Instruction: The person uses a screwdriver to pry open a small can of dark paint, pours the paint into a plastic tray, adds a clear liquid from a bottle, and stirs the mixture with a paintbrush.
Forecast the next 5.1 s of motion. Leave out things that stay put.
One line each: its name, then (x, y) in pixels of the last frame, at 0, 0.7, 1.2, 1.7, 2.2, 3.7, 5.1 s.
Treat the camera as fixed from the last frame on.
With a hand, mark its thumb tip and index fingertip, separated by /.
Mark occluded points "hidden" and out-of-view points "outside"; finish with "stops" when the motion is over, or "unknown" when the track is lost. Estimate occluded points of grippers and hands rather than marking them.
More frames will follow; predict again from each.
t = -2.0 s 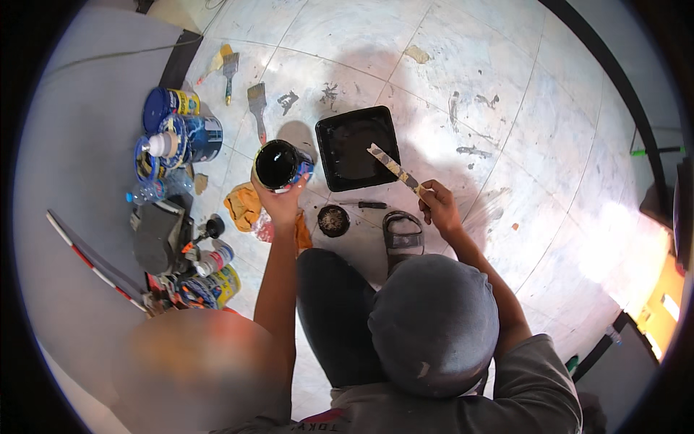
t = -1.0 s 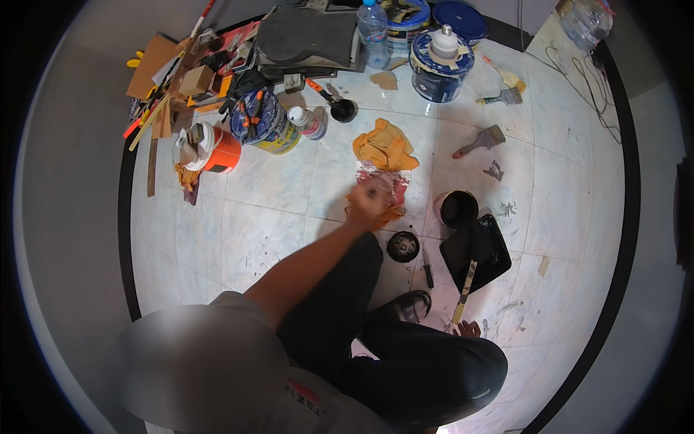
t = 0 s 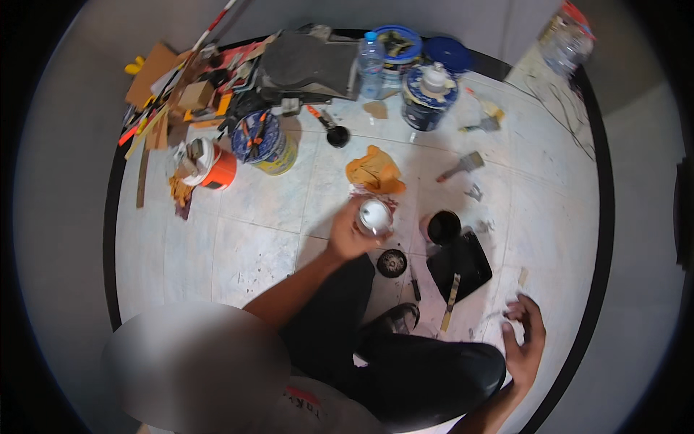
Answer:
clear bottle with red label: (373, 219) (451, 392) (451, 389) (440, 370) (422, 351) (463, 308) (440, 328)
white bottle cap: (373, 213) (473, 412) (488, 421) (455, 375) (473, 366) (455, 314) hidden
clear plastic seal film: hidden hidden hidden hidden hidden (464, 303) (449, 333)
left hand: (383, 234)/(372, 202) (427, 387)/(463, 359) (409, 390)/(455, 365) (401, 374)/(442, 353) (394, 359)/(432, 347) (440, 319)/(465, 284) (426, 329)/(451, 305)
right hand: (504, 324)/(520, 296) (460, 401)/(476, 388) (458, 408)/(486, 385) (445, 402)/(466, 373) (455, 380)/(459, 369) (459, 317)/(471, 313) (444, 352)/(468, 334)

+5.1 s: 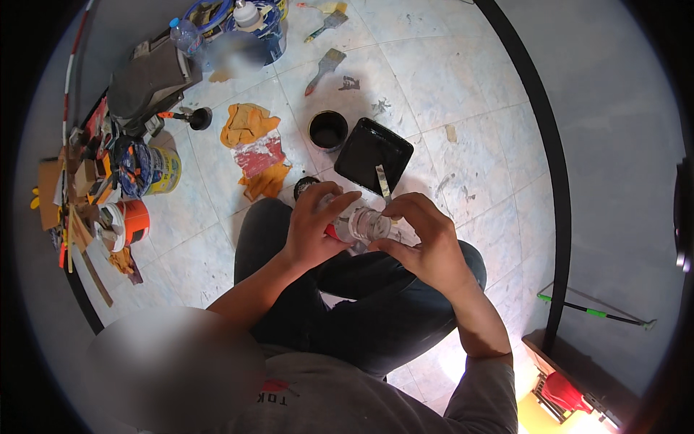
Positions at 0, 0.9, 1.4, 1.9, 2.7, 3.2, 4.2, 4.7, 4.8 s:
clear bottle with red label: (345, 222) (349, 219) (357, 200) (357, 208) (364, 212) (366, 210) (372, 209) (374, 201) (368, 192)
clear plastic seal film: (374, 225) (369, 215) (381, 201) (377, 209) (378, 211) (379, 210) (386, 209) (395, 202) (401, 189)
left hand: (357, 233)/(358, 194) (363, 231)/(361, 191) (365, 217)/(367, 172) (363, 224)/(367, 182) (366, 223)/(371, 184) (370, 225)/(374, 184) (374, 225)/(377, 183) (378, 215)/(374, 172) (374, 212)/(367, 166)
right hand: (377, 247)/(390, 214) (374, 234)/(388, 212) (397, 202)/(396, 190) (394, 206)/(396, 200) (395, 210)/(398, 203) (398, 211)/(401, 204) (401, 210)/(407, 205) (418, 202)/(421, 199) (427, 197)/(430, 193)

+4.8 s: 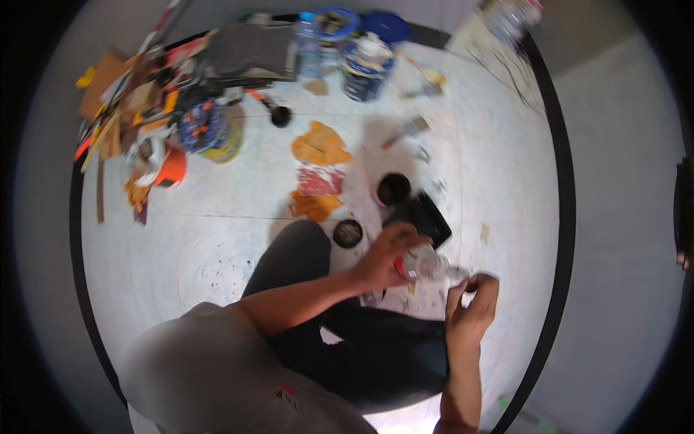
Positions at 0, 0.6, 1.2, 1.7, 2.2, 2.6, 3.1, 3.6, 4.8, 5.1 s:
clear bottle with red label: (418, 261) (391, 230) (377, 235) (377, 235) (392, 237) (392, 234) (390, 232) (390, 232) (402, 251) (381, 257)
white bottle cap: hidden (430, 280) (430, 280) (430, 280) (434, 242) (420, 235) (421, 234) (417, 235) (474, 249) (479, 249)
clear plastic seal film: (458, 273) (488, 287) (443, 276) (438, 268) stops
left hand: (412, 278)/(428, 241) (391, 246)/(396, 217) (377, 251)/(383, 222) (379, 251)/(384, 222) (390, 252)/(400, 221) (386, 248)/(402, 216) (383, 247)/(402, 215) (382, 247)/(402, 214) (398, 270)/(414, 233) (377, 274)/(394, 240)
right hand: (466, 285)/(471, 283) (484, 295)/(485, 296) (433, 279)/(434, 281) (414, 287)/(430, 284) (424, 252)/(442, 242) (411, 246)/(427, 232) (411, 245)/(428, 231) (407, 246)/(424, 232) (458, 256)/(480, 244) (464, 254)/(485, 245)

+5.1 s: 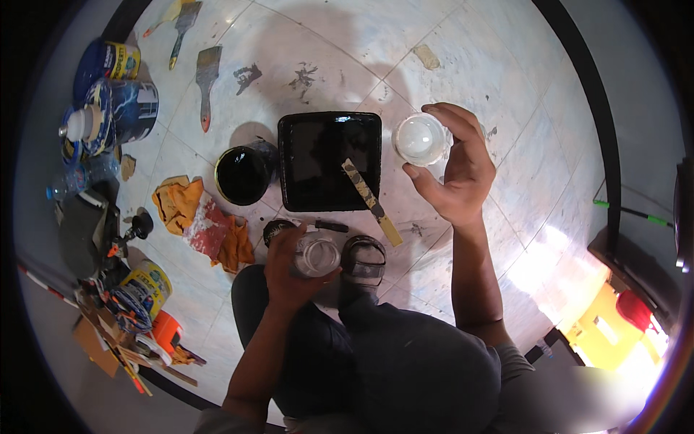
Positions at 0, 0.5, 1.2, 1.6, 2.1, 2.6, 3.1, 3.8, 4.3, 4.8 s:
clear bottle with red label: (316, 255) (302, 251) (301, 250) (303, 248) (302, 249) (288, 250) (296, 248) (293, 248) (285, 246) (235, 260)
white bottle cap: (420, 140) (343, 145) (334, 155) (352, 156) (352, 166) (326, 198) (320, 202) (315, 205) (327, 188) (331, 149)
left hand: (335, 268)/(304, 226) (329, 260)/(298, 225) (331, 259)/(303, 221) (333, 259)/(306, 220) (333, 259)/(304, 219) (314, 255)/(273, 210) (300, 259)/(265, 213) (298, 263)/(263, 213) (315, 254)/(262, 210) (269, 259)/(225, 234)
right hand: (403, 166)/(426, 116) (351, 161)/(350, 130) (354, 165)/(330, 139) (363, 169)/(352, 140) (357, 182)/(358, 153) (343, 208)/(329, 176) (337, 219)/(323, 184) (330, 222)/(318, 188) (334, 207)/(333, 167) (351, 155)/(330, 136)

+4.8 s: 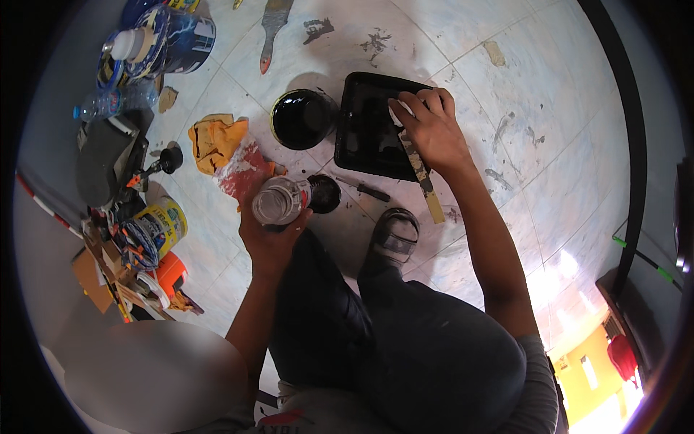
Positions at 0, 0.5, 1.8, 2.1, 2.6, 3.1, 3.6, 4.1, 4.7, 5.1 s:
clear bottle with red label: (281, 201) (266, 168) (279, 162) stops
white bottle cap: (397, 113) (409, 125) (401, 132) (424, 123) (484, 170) (473, 167) (460, 164) stops
clear plastic seal film: (461, 148) (461, 148) (461, 148) (461, 148) (461, 148) (461, 148) (478, 135) (260, 172) (272, 167) (271, 160)
left hand: (308, 211)/(268, 177) (291, 169)/(256, 149) (305, 172)/(258, 147) (297, 186)/(260, 165) (344, 212)/(324, 190) (324, 214)/(302, 193) (306, 177)/(260, 169) (308, 177)/(264, 157) (285, 164)/(273, 155) (283, 153)/(275, 144)
right hand: (413, 125)/(396, 101) (414, 137)/(414, 108) (399, 141)/(407, 114) (419, 134)/(426, 115) (469, 172)/(486, 156) (456, 165)/(479, 141) (464, 141)/(478, 125) (293, 180)/(268, 161) (288, 172)/(277, 159) (291, 173)/(265, 148)

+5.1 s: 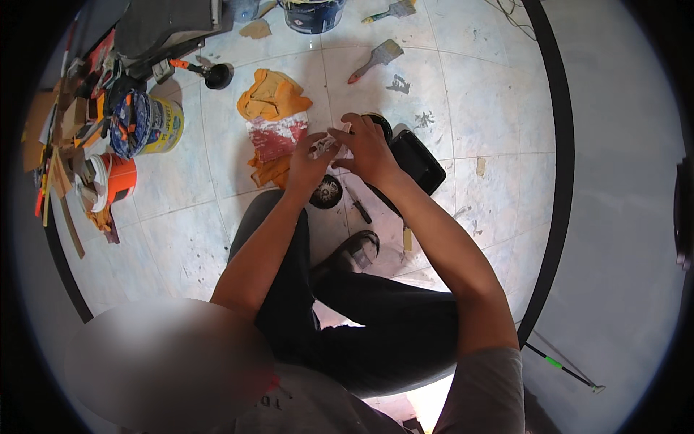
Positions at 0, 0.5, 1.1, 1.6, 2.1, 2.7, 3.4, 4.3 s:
clear bottle with red label: (325, 150) (325, 150) (325, 150) (325, 150) (325, 150) (324, 165) (327, 162) (320, 156)
white bottle cap: (430, 220) (430, 220) (430, 220) (430, 220) (444, 163) (329, 156) (331, 154) (324, 149)
left hand: (332, 145)/(323, 135) (344, 117)/(331, 106) (344, 114)/(321, 119) (311, 98)/(313, 104) (316, 163)/(305, 142) (336, 175)/(323, 140) (340, 174)/(325, 140) (335, 163)/(320, 135)
right hand: (337, 163)/(333, 134) (428, 187)/(453, 139) (468, 238)/(490, 236) (413, 233)/(433, 219) (437, 172)/(441, 154) (344, 169)/(328, 149) (333, 169)/(343, 155) (393, 135)/(404, 134)

